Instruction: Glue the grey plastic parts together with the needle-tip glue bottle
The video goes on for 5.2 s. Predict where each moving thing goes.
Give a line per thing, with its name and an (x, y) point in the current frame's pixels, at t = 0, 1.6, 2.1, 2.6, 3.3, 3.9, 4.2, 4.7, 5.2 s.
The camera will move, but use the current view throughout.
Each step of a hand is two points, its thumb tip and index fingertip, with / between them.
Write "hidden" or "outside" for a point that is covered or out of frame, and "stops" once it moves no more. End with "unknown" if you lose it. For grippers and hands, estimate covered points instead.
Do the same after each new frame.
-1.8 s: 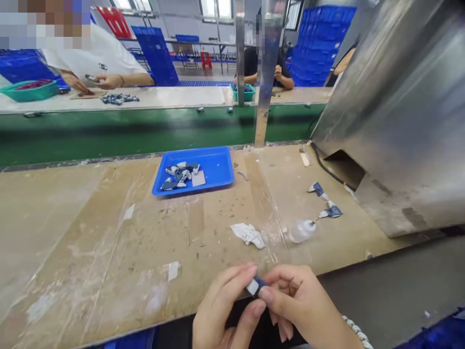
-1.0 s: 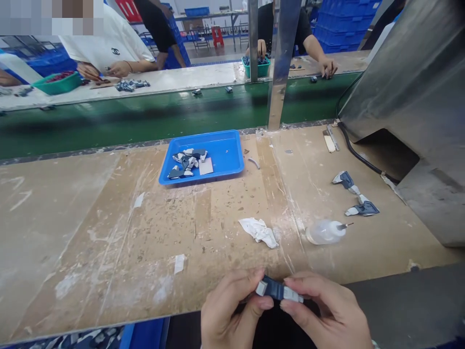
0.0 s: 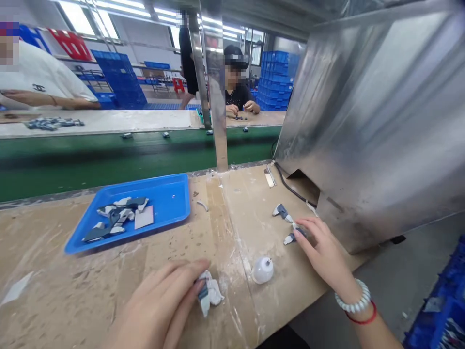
grey and white plastic part: (282, 212) outside outside (207, 340) (216, 333) (225, 340) (221, 332) stops
translucent needle-tip glue bottle: (263, 269) (263, 269) (263, 269) (263, 269) (271, 277) (285, 289) (292, 274) (269, 291) (264, 298)
right hand: (296, 233)/(293, 225) outside unknown

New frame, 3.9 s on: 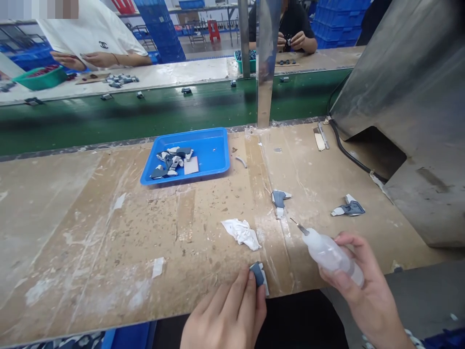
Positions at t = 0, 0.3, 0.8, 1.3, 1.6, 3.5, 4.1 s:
grey and white plastic part: (259, 276) (255, 270) (255, 268) (254, 268) (254, 269) (250, 279) (251, 281)
translucent needle-tip glue bottle: (331, 256) (351, 246) (322, 257) (316, 263) (316, 263) (317, 283) (305, 283)
left hand: (257, 292)/(255, 278) (249, 279)/(252, 286) (244, 275)/(251, 284) (245, 276)/(251, 284) (246, 276)/(252, 282) (242, 298)/(251, 297) (245, 298)/(253, 302)
right hand: (328, 265)/(332, 245) (348, 238)/(336, 235) (295, 268)/(306, 254) (296, 278)/(300, 261) (297, 280)/(299, 260) (330, 296)/(316, 269) (318, 303)/(304, 271)

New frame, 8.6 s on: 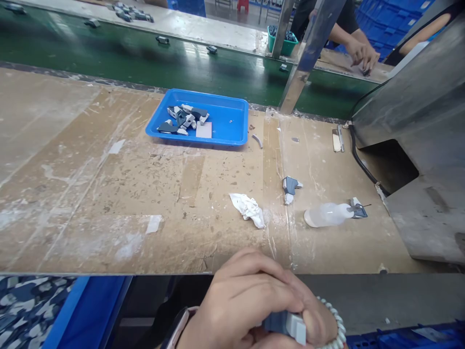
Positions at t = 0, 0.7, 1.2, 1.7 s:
grey and white plastic part: (286, 325) (305, 230) (308, 242) (307, 244)
left hand: outside/(308, 314) (318, 243)/(319, 240) (322, 254)/(322, 249) (325, 258)/(322, 249)
right hand: (297, 328)/(262, 300) (321, 219)/(291, 236) (316, 231)/(285, 235) (318, 231)/(280, 235)

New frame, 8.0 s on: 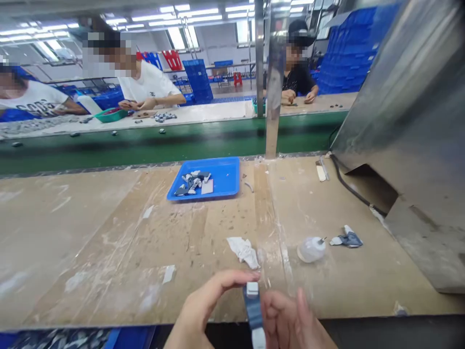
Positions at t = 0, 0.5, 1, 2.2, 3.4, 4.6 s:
grey and white plastic part: (254, 310) (255, 311) (252, 315) (256, 304) (262, 285) (263, 287)
translucent needle-tip glue bottle: (312, 249) (312, 249) (312, 249) (312, 249) (328, 269) (311, 293)
left hand: outside/(248, 285) outside/(254, 288) outside/(250, 292) (252, 311)/(254, 286) (245, 316)/(262, 297) (244, 323)/(266, 303)
right hand: (295, 285)/(256, 334) (258, 284)/(251, 332) (254, 296)/(240, 319) (353, 299)/(354, 297) (328, 281)/(329, 256) (319, 316)/(305, 285)

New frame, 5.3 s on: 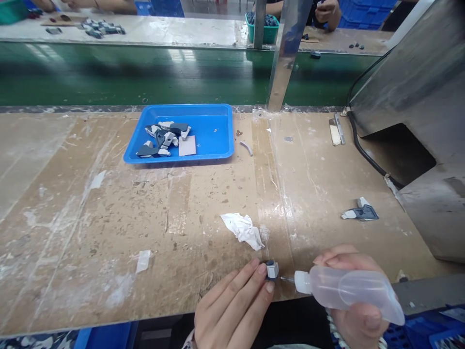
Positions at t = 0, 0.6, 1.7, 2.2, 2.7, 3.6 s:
grey and white plastic part: (270, 270) (274, 281) (280, 273) (279, 270) (275, 268) (277, 272)
translucent needle-tip glue bottle: (350, 292) (382, 288) (369, 279) (369, 287) (360, 288) (374, 254)
left hand: (254, 317)/(273, 285) (262, 325)/(274, 308) (271, 275)/(275, 290) (272, 267)/(273, 286) (265, 266)/(267, 285) (265, 277)/(274, 280)
right hand: (365, 318)/(331, 273) (402, 297)/(361, 268) (365, 284)/(342, 261) (354, 287)/(338, 266) (340, 290)/(333, 267) (378, 267)/(381, 248)

